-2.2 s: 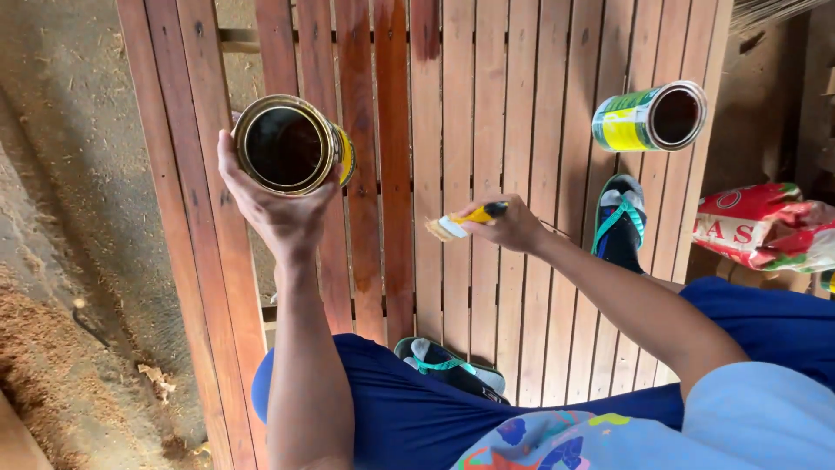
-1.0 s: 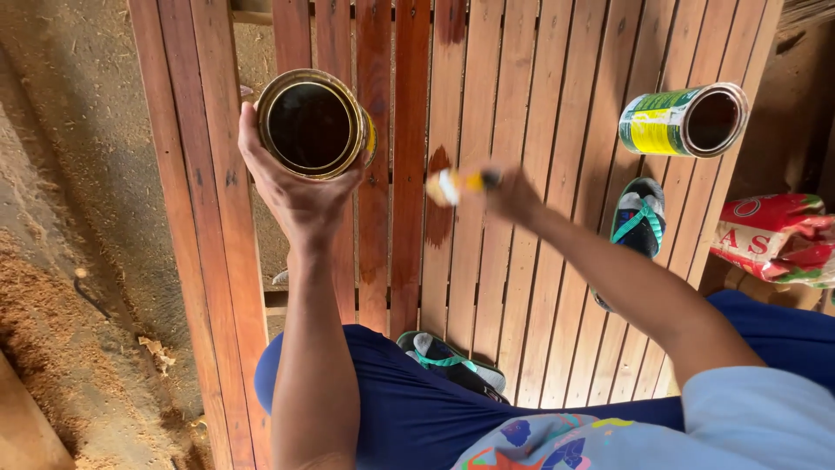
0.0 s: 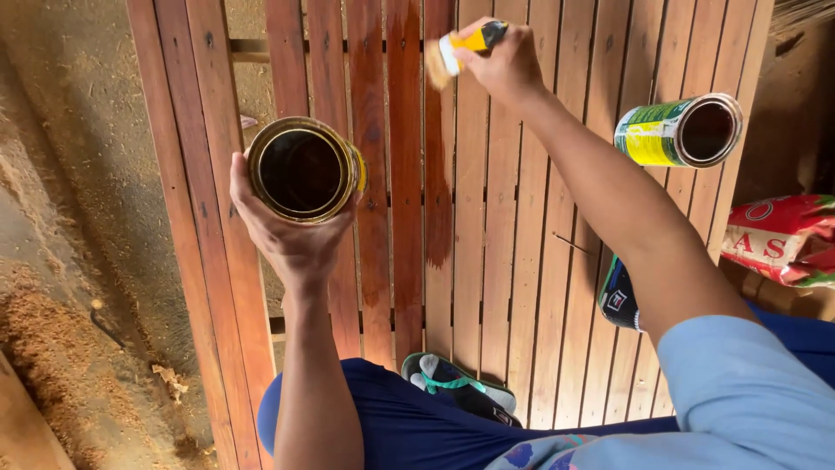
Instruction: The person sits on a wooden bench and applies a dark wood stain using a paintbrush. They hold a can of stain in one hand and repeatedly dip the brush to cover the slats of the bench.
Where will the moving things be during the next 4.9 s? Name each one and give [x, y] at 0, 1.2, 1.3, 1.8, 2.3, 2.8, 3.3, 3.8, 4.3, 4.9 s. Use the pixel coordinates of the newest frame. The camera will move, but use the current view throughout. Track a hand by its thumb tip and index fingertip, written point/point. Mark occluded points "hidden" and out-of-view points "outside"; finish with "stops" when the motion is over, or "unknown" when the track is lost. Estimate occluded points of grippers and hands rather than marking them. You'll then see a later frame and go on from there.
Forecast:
open stain can with gold rim: [304, 171] [326, 156] [328, 163] [336, 172] [428, 192] [421, 192] [387, 175] [347, 168] [327, 166] [314, 162]
yellow-handled paintbrush: [465, 48] [475, 152] [479, 146] [483, 45] [498, 150] [480, 167] [541, 176] [458, 277] [447, 302] [473, 270]
left hand: [356, 186]/[236, 160] [375, 181]/[258, 139] [375, 184]/[259, 141] [382, 194]/[275, 158] [451, 223]/[392, 147] [451, 225]/[383, 149] [418, 201]/[339, 151] [394, 187]/[289, 147] [379, 190]/[267, 152] [363, 179]/[253, 152]
right hand: [461, 64]/[461, 51] [471, 161]/[473, 155] [470, 163]/[472, 151] [473, 68]/[484, 47] [492, 159]/[498, 141] [470, 175]/[470, 168] [526, 191]/[528, 176] [458, 291]/[455, 288] [450, 308]/[446, 301] [478, 284]/[473, 276]

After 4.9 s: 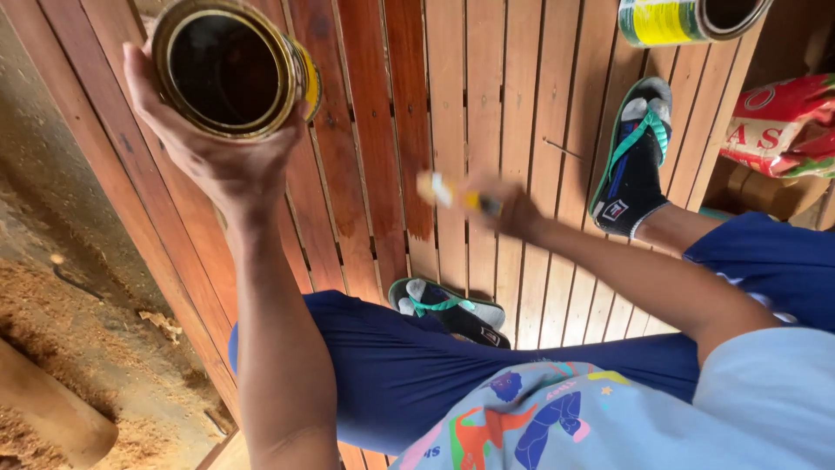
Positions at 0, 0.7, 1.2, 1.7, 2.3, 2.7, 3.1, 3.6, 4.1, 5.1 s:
open stain can with gold rim: [232, 72] [254, 51] [262, 67] [267, 73] [278, 68] [298, 57] [359, 66] [419, 115] [409, 112] [430, 83]
yellow-handled paintbrush: [458, 196] [479, 213] [477, 202] [471, 172] [492, 72] [494, 129] [515, 150] [490, 76] [424, 75] [445, 45]
green and yellow can with whitish rim: [691, 17] [691, 17] [691, 17] [691, 17] [691, 17] [691, 17] [691, 17] [691, 17] outside outside
left hand: [307, 92]/[134, 62] [327, 84]/[157, 41] [333, 88]/[164, 47] [340, 98]/[175, 53] [348, 91]/[185, 41] [360, 87]/[212, 31] [403, 110]/[294, 25] [450, 143]/[368, 61] [433, 148]/[366, 58] [459, 131]/[386, 20]
right hand: [464, 210]/[458, 203] [484, 224]/[484, 225] [482, 191]/[479, 190] [482, 173]/[473, 165] [485, 91]/[487, 75] [496, 141]/[498, 138] [511, 162]/[512, 148] [483, 87]/[481, 61] [674, 23]/outside [563, 161]/[573, 154]

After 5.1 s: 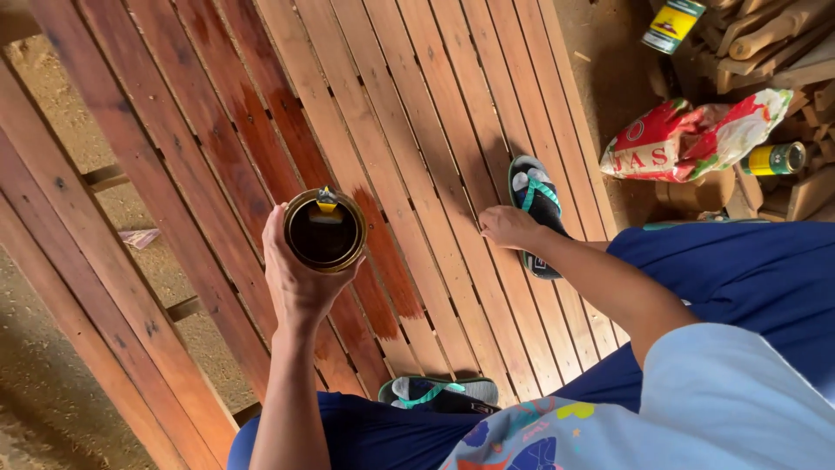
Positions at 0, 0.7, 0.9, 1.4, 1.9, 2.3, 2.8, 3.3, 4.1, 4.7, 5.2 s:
open stain can with gold rim: [324, 231] [312, 247] [309, 248] [335, 248] [335, 260] [328, 269] [316, 280] [286, 275] [296, 49] [282, 5] [156, 119]
yellow-handled paintbrush: [325, 206] [312, 222] [310, 223] [338, 223] [322, 255] [347, 253] [341, 293] [341, 295] outside outside outside
left hand: [359, 252]/[278, 208] [352, 267]/[265, 224] [349, 268]/[262, 226] [366, 272]/[292, 223] [366, 284]/[294, 231] [365, 287]/[284, 241] [347, 292]/[272, 257] [324, 290]/[233, 256] [366, 64]/[195, 53] [366, 13]/[121, 73] [234, 98]/[56, 173]
right hand: [483, 235]/[488, 227] [490, 224]/[489, 212] [491, 226]/[488, 220] [403, 231]/[405, 179] [321, 266]/[320, 251] [337, 247]/[344, 244] [347, 297]/[341, 288] [376, 309]/[360, 309] outside outside outside

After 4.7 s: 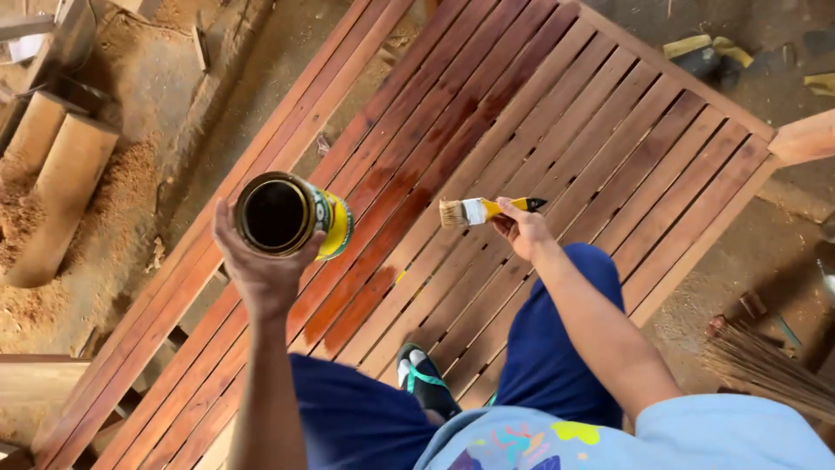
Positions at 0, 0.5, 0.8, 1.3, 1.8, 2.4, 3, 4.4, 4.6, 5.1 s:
open stain can with gold rim: [290, 217] [289, 178] [322, 156] [319, 160] [285, 171] [283, 174] [280, 175] [311, 157] [316, 156] [327, 154]
yellow-handled paintbrush: [491, 209] [504, 214] [520, 229] [443, 196] [422, 206] [373, 262] [378, 235] [444, 184] [473, 145] [472, 164]
left hand: [322, 238]/[224, 203] [319, 196]/[248, 163] [350, 170]/[289, 140] [349, 175]/[289, 150] [316, 184]/[253, 166] [316, 182]/[251, 167] [317, 180]/[249, 166] [336, 170]/[280, 149] [339, 170]/[284, 147] [350, 167]/[297, 142]
right hand: [502, 202]/[500, 205] [514, 208]/[511, 216] [519, 220]/[526, 221] [437, 201]/[440, 194] [419, 215]/[421, 210] [377, 265]/[374, 255] [371, 243]/[375, 243] [442, 186]/[447, 180] [466, 154]/[472, 149] [472, 161]/[479, 156]

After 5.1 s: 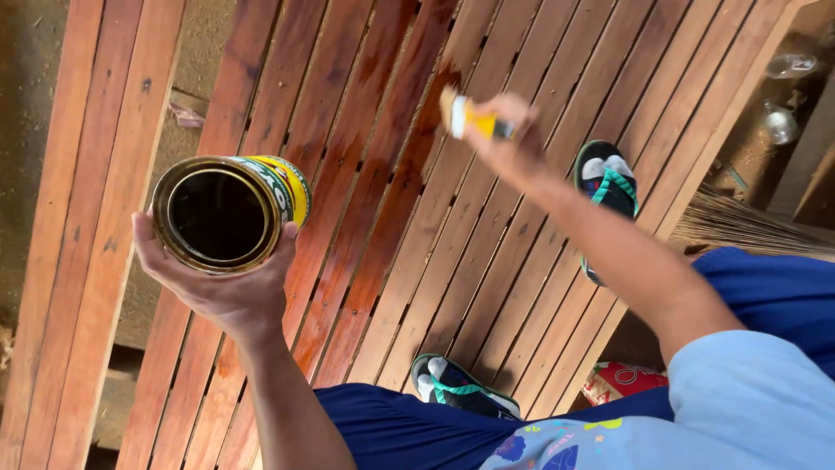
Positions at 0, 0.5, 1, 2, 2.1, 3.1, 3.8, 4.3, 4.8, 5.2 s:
open stain can with gold rim: [228, 213] [229, 209] [245, 202] [270, 195] [270, 191] [286, 182] [280, 185] [306, 190] [386, 194] [367, 202]
yellow-handled paintbrush: [475, 119] [479, 126] [455, 182] outside [514, 29] [532, 7] [467, 102] [473, 106] [408, 170] [414, 168]
left hand: [288, 217]/[142, 219] [291, 210]/[140, 212] [305, 207]/[159, 201] [323, 206]/[187, 193] [320, 204]/[189, 187] [330, 200]/[208, 175] [335, 200]/[206, 182] [367, 206]/[237, 181] [423, 221]/[330, 169] [412, 222]/[311, 176]
right hand: [472, 113]/[483, 102] [475, 122]/[482, 112] [452, 179]/[460, 166] outside [506, 36]/[513, 22] outside [470, 99]/[467, 82] [473, 93]/[482, 89] [393, 186]/[386, 166] [393, 184]/[399, 158]

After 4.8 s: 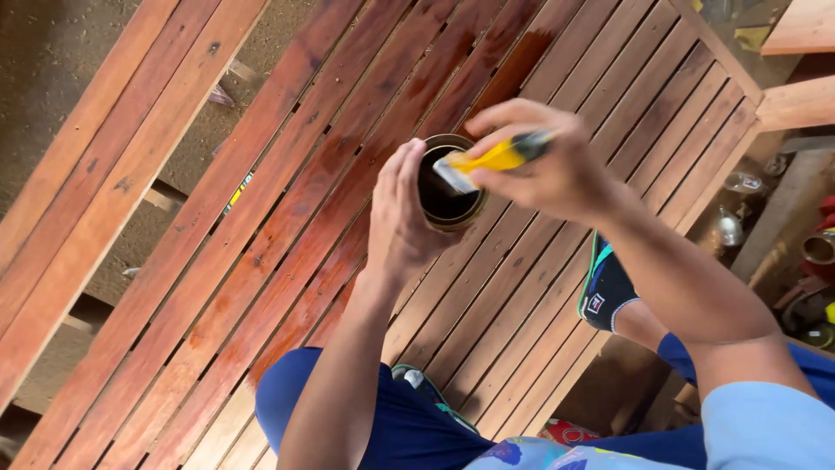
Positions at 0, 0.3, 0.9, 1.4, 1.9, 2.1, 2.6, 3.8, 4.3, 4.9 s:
open stain can with gold rim: [449, 183] [432, 185] [420, 168] [392, 161] [397, 157] [399, 156] [397, 162] [380, 165] [380, 163] [388, 169]
yellow-handled paintbrush: [488, 159] [500, 155] [591, 152] [535, 185] [534, 175] [569, 136] [563, 118] [514, 200] [500, 217] [467, 255]
left hand: [468, 217]/[415, 147] [461, 214]/[398, 149] [443, 196]/[380, 134] [426, 191]/[344, 135] [427, 193]/[352, 128] [429, 192]/[354, 132] [433, 189]/[352, 133] [421, 189]/[334, 141] [419, 189]/[333, 143] [427, 194]/[348, 144]
right hand: [471, 170]/[471, 152] [478, 165]/[489, 145] [580, 153]/[585, 146] [521, 199]/[528, 189] [528, 181]/[534, 177] [563, 139]/[570, 135] [558, 116]/[565, 109] [499, 211]/[508, 204] [488, 233]/[493, 229] [466, 257]/[473, 252]

